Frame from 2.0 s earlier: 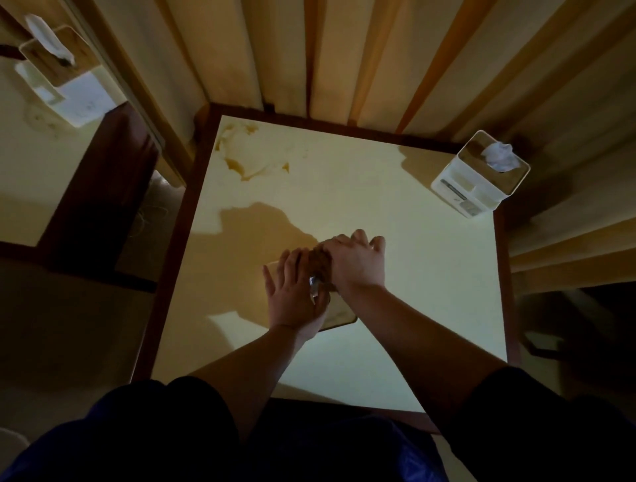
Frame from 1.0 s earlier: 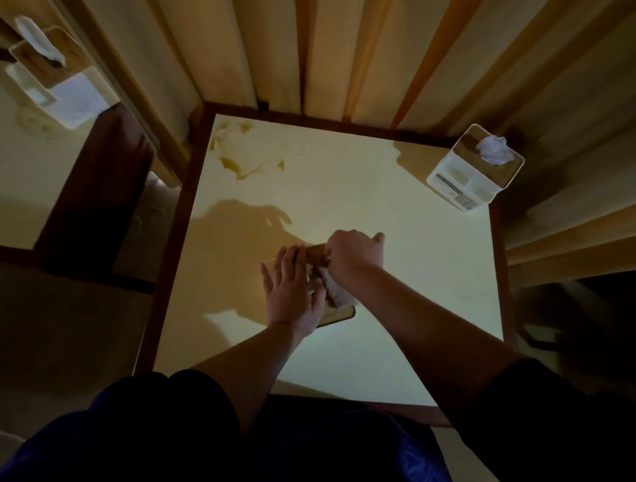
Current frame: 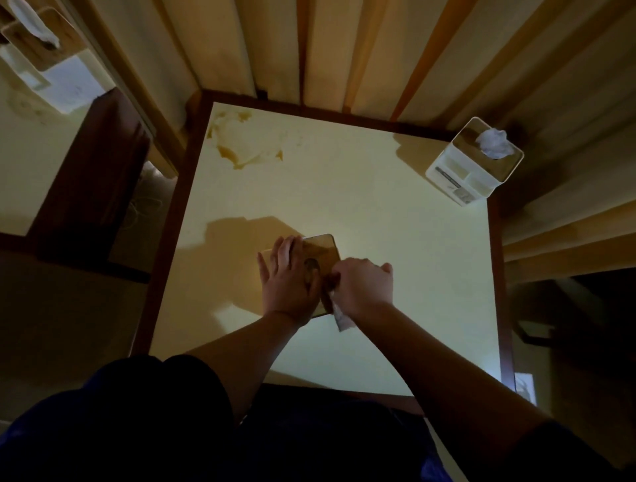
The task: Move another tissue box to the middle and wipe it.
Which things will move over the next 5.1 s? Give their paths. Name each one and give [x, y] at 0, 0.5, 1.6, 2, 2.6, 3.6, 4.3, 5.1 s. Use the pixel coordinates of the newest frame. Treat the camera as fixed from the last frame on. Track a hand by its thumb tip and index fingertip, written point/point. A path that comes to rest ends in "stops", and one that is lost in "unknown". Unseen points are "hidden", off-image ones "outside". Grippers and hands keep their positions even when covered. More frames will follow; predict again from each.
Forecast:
white tissue box with wooden lid: [301, 278] [304, 278] [303, 281] [306, 295] [298, 289] [297, 280] [295, 285] [296, 286]
brown wiping cloth: [337, 306] [319, 255] [340, 312] [357, 319] [337, 321] [324, 282] [325, 318] [325, 305]
left hand: [313, 267]/[298, 240] [314, 268]/[298, 239] [315, 278]/[301, 242] [329, 289]/[330, 240] [308, 290]/[292, 253] [309, 287]/[290, 254] [309, 282]/[291, 251] [314, 283]/[292, 247]
right hand: [342, 280]/[341, 285] [325, 230]/[324, 237] [350, 306]/[351, 300] [369, 321]/[374, 317] [333, 292]/[332, 284] [331, 252]/[326, 252] [341, 303]/[337, 303] [324, 305]/[329, 294]

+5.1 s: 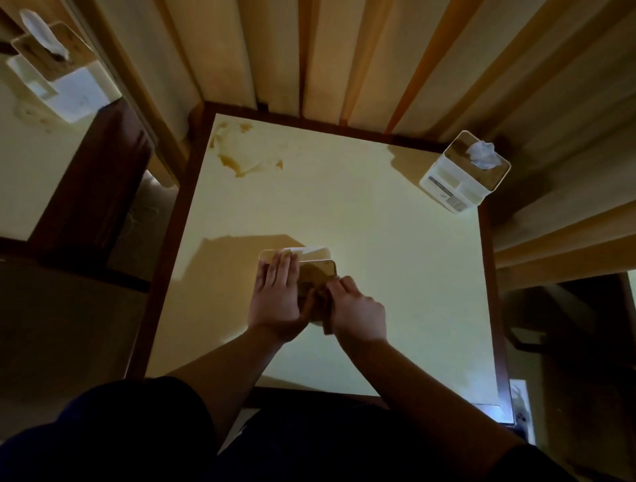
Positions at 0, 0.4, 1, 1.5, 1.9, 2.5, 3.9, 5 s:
white tissue box with wooden lid: [297, 290] [297, 289] [297, 289] [296, 288] [298, 286] [297, 289] [296, 287] [314, 297]
brown wiping cloth: [325, 308] [324, 318] [327, 303] [325, 319] [319, 281] [324, 322] [324, 316] [341, 314]
left hand: [314, 287]/[293, 252] [312, 290]/[290, 258] [311, 289]/[290, 256] [313, 287]/[291, 255] [307, 286]/[291, 258] [304, 283]/[292, 255] [308, 285]/[291, 253] [316, 282]/[302, 242]
right hand: [324, 308]/[329, 298] [335, 295]/[333, 292] [327, 299]/[327, 297] [335, 297]/[329, 295] [333, 261]/[325, 261] [330, 312]/[333, 310] [329, 306]/[331, 287] [338, 326]/[345, 302]

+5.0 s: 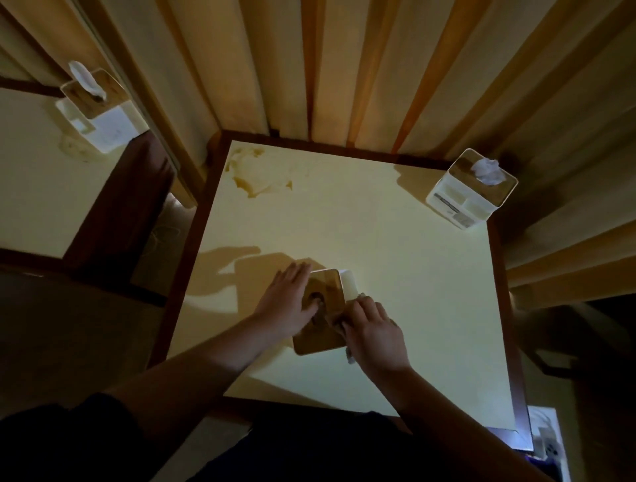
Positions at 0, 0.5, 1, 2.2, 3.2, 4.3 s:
brown wiping cloth: [346, 329] [345, 336] [326, 286] [325, 287] [328, 294] [329, 311]
right hand: [343, 340]/[349, 317] [346, 348]/[348, 345] [336, 267]/[331, 271] [340, 272]/[333, 275] [338, 281]/[335, 286] [335, 284]/[335, 286]

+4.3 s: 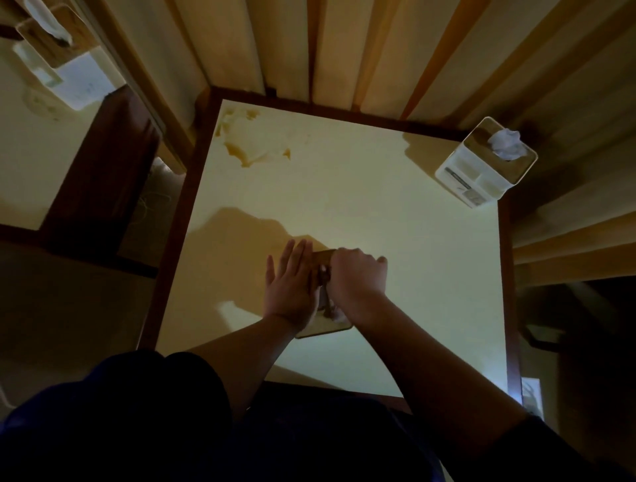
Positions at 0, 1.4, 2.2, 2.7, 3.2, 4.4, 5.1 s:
white tissue box with wooden lid: [316, 293] [315, 294] [318, 293] [319, 292] [325, 288] [332, 288] [333, 288]
brown wiping cloth: [329, 294] [322, 266] [353, 313] [383, 318] [397, 289] [372, 284] [375, 279]
left hand: [314, 269]/[306, 241] [315, 271]/[308, 241] [311, 273]/[305, 243] [316, 273]/[305, 243] [335, 279]/[313, 246] stops
right hand: [336, 266]/[336, 268] [337, 254]/[329, 253] [328, 337]/[340, 327] [398, 325]/[392, 318] [414, 285]/[411, 268] [373, 283]/[361, 269] [367, 287]/[358, 259]

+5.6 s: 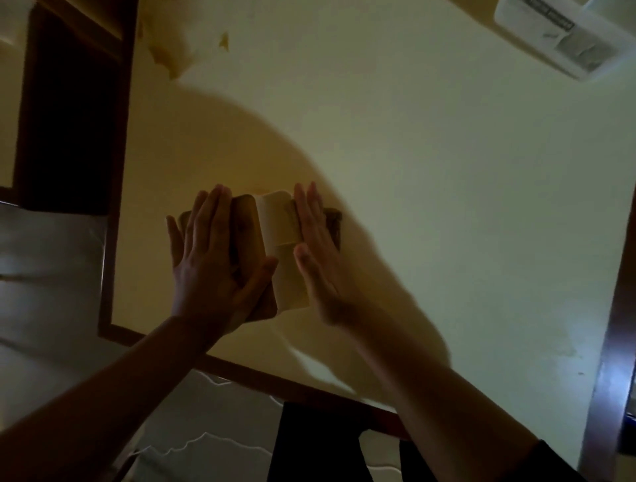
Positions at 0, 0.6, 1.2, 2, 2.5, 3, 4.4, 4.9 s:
white tissue box with wooden lid: [248, 256] [247, 259] [246, 256] [242, 261] [238, 263] stops
brown wiping cloth: [327, 234] [333, 272] [310, 193] [315, 215] [327, 292] [304, 190] [326, 275] [310, 202]
left hand: [273, 251]/[222, 190] [275, 251]/[222, 189] [274, 252]/[223, 189] [270, 259]/[223, 192] [267, 261]/[221, 193] [270, 261]/[221, 192] [267, 257]/[220, 191] [256, 245]/[217, 189]
right hand: [296, 237]/[304, 190] [309, 274]/[313, 229] [288, 180]/[282, 143] [285, 210]/[293, 172] [290, 303]/[303, 246] [282, 181]/[267, 149] [286, 282]/[300, 233] [285, 194]/[303, 161]

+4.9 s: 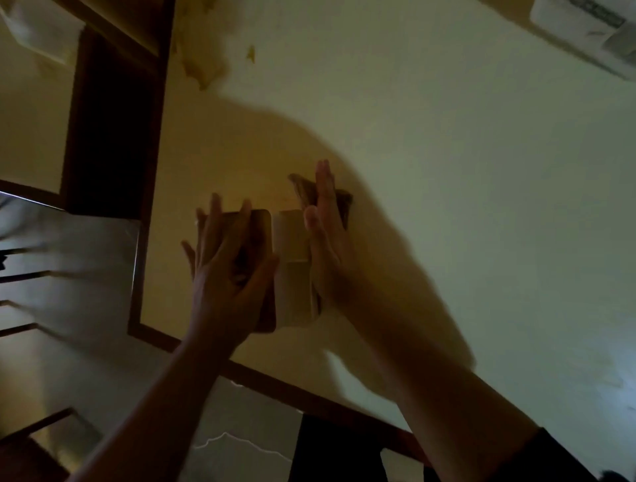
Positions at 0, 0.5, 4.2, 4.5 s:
white tissue box with wooden lid: [256, 270] [249, 256] hidden [250, 252]
brown wiping cloth: [330, 211] [331, 222] hidden [331, 283]
left hand: [276, 253]/[240, 198] [271, 224]/[201, 189] unknown
right hand: [305, 203]/[324, 169] [309, 229]/[318, 189] unknown

